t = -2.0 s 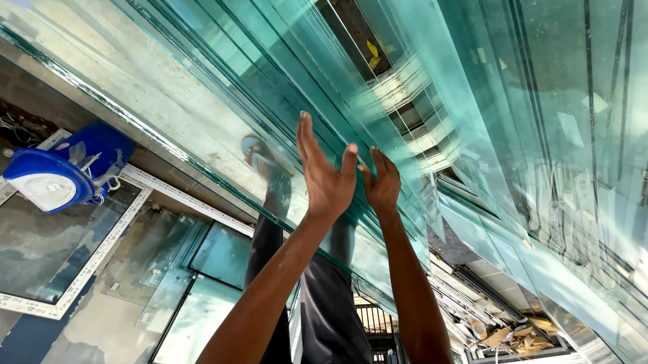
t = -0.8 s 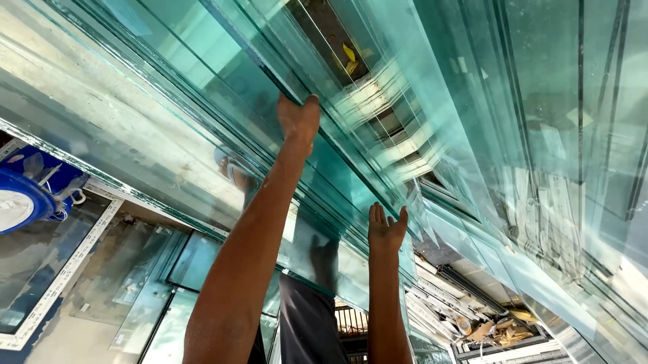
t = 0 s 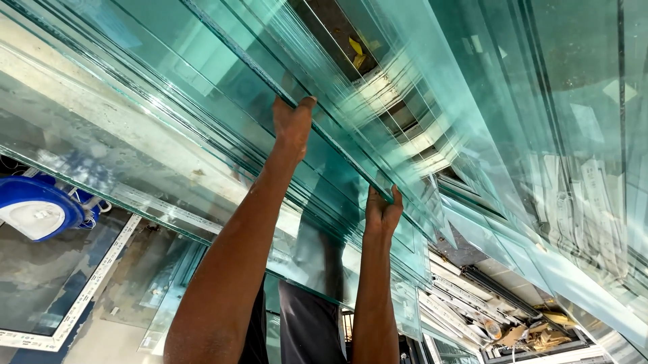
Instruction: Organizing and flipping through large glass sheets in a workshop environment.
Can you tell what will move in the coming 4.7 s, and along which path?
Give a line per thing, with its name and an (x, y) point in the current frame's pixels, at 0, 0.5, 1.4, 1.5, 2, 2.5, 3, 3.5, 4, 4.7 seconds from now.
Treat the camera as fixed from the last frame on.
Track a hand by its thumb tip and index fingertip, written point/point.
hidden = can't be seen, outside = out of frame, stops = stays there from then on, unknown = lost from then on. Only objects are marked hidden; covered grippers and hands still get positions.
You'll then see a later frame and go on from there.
long thick glass sheet: (324, 142) (319, 139) (323, 132) (320, 131) (328, 135) (334, 139) (325, 129) (325, 132) (328, 124) (302, 117)
left hand: (313, 97)/(298, 82) (309, 98)/(294, 85) (312, 93)/(301, 81) (312, 94)/(299, 76) (318, 84)/(305, 70) (319, 82)/(299, 66) (312, 74)/(290, 60) (306, 69)/(290, 62) (291, 63)/(291, 66) (328, 53)/(346, 20)
right hand: (396, 184)/(390, 178) (399, 184)/(398, 179) (400, 184)/(402, 177) (407, 184)/(406, 174) (406, 179)/(407, 173) (411, 183)/(413, 173) (412, 196)/(410, 201) (383, 152)/(402, 132) (386, 146)/(399, 134) (393, 137)/(405, 126)

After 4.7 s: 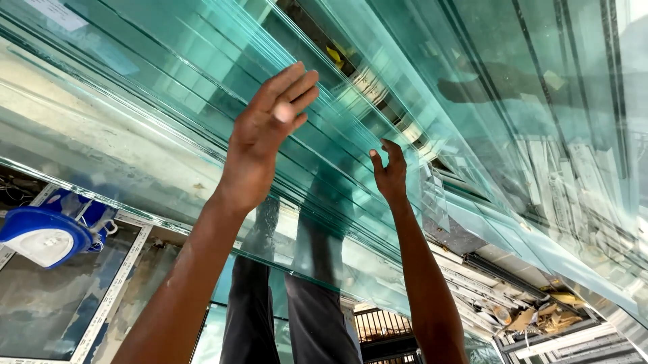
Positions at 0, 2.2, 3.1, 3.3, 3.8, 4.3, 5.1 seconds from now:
right hand: (371, 152)/(381, 140) (390, 142)/(390, 121) (400, 133)/(413, 112) (390, 138)/(413, 122) (377, 144)/(406, 127) (336, 196)/(352, 161) (350, 171)/(360, 153)

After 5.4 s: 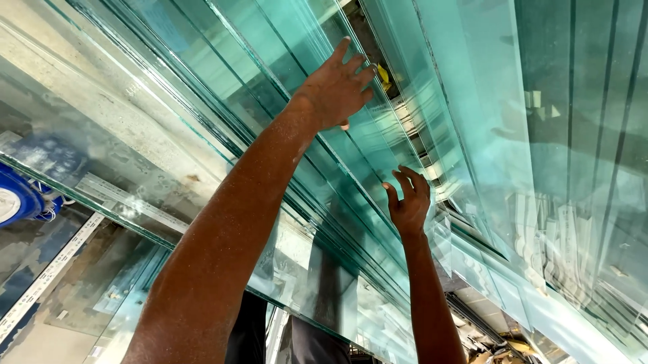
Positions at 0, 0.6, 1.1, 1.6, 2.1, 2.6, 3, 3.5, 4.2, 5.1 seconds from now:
left hand: (342, 130)/(362, 89) (347, 139)/(374, 85) (348, 136)/(379, 100) (350, 144)/(353, 94) (340, 153)/(351, 102) (345, 153)/(338, 103) (359, 143)/(363, 96) (361, 141)/(361, 102) (363, 140)/(365, 96) (349, 128)/(360, 71)
right hand: (382, 183)/(393, 174) (381, 189)/(394, 166) (380, 182)/(389, 170) (396, 100)/(396, 96) (387, 86)/(391, 91) (390, 87)/(395, 93) (388, 91)/(395, 101) (388, 86)/(395, 97) (381, 87)/(395, 95) (375, 176)/(391, 143)

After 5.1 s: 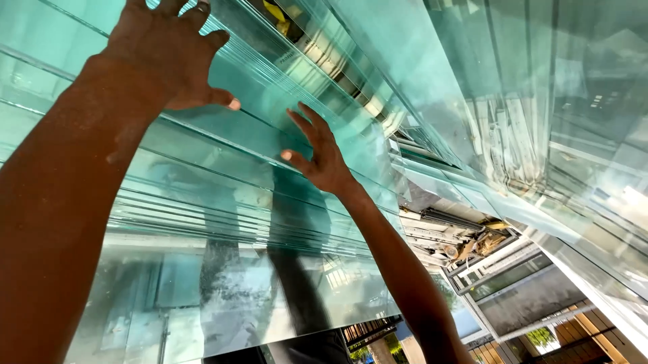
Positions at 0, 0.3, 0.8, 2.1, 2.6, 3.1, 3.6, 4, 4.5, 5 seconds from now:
long thick glass sheet: (213, 136) (213, 136) (213, 136) (213, 136) (213, 136) (213, 136) (213, 136) (213, 136) (213, 136) (241, 124)
large green-tinted glass sheet: hidden hidden (267, 86) (281, 83) (289, 83) (300, 84) (301, 81) (297, 77) (336, 43) (336, 43)
left hand: (232, 107)/(217, 32) (238, 99)/(234, 30) (230, 95)/(255, 31) (230, 6)/outside outside outside/(221, 10) outside outside (243, 71)/outside (217, 115)/(220, 49)
right hand: (282, 152)/(290, 107) (299, 137)/(307, 111) (299, 122)/(308, 102) (324, 114)/(332, 102) (368, 136)/(375, 149) (369, 129)/(364, 130) (375, 130)/(368, 122) (378, 128)/(364, 123) (328, 159)/(343, 121) (312, 160)/(320, 145)

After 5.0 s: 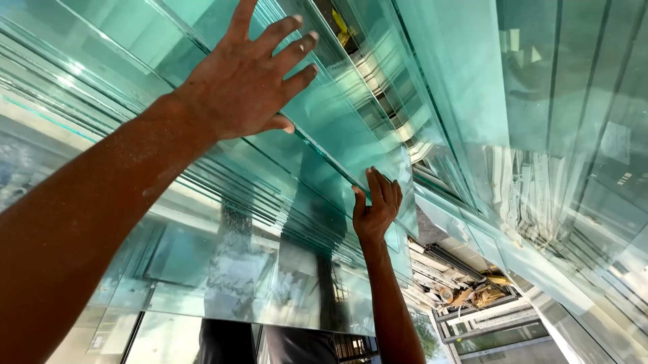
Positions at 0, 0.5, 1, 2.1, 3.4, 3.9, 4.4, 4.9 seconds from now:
long thick glass sheet: (294, 131) (344, 93) (312, 112) (364, 91) (405, 90) stops
dark-edged glass sheet: (273, 162) (273, 162) (273, 162) (273, 162) (273, 162) (274, 138) (279, 110) (294, 109)
left hand: (282, 125)/(303, 65) (334, 42)/outside (291, 51)/outside (325, 33)/outside (256, 161)/(278, 106) (272, 138)/(281, 84) (261, 6)/outside (247, 11)/outside
right hand: (356, 185)/(367, 171) (401, 165)/(406, 161) (415, 174)/(399, 165) (438, 180)/(417, 148) (326, 193)/(338, 169) (325, 176)/(337, 158) (347, 171)/(360, 163) (396, 180)/(374, 167)

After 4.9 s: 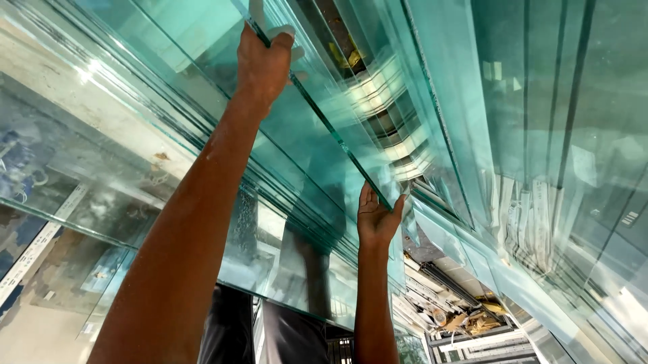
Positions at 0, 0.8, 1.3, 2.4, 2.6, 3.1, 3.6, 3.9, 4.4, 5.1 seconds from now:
dark-edged glass sheet: (319, 121) (332, 112) (394, 110) (394, 110) (394, 110) (394, 110) hidden hidden hidden hidden
bunch of thin glass sheets: hidden hidden (276, 151) (234, 174) (244, 177) (271, 175) (295, 175) (298, 161) (306, 160) (328, 144)
left hand: (288, 32)/(265, 4) (302, 28)/outside (326, 79)/(314, 23) (201, 199)/(165, 164) (262, 157)/(173, 121) (251, 108)/(225, 80) (263, 104)/(233, 68) (270, 96)/(242, 56) (264, 97)/(235, 55) (281, 81)/(276, 52)
right hand: (405, 193)/(385, 180) (412, 182)/(398, 160) (422, 187)/(416, 169) (326, 223)/(336, 210) (324, 222)/(334, 207) (377, 239)/(374, 240) (382, 232)/(367, 218) (367, 212)/(366, 203) (375, 214)/(385, 202) (406, 222)/(397, 198)

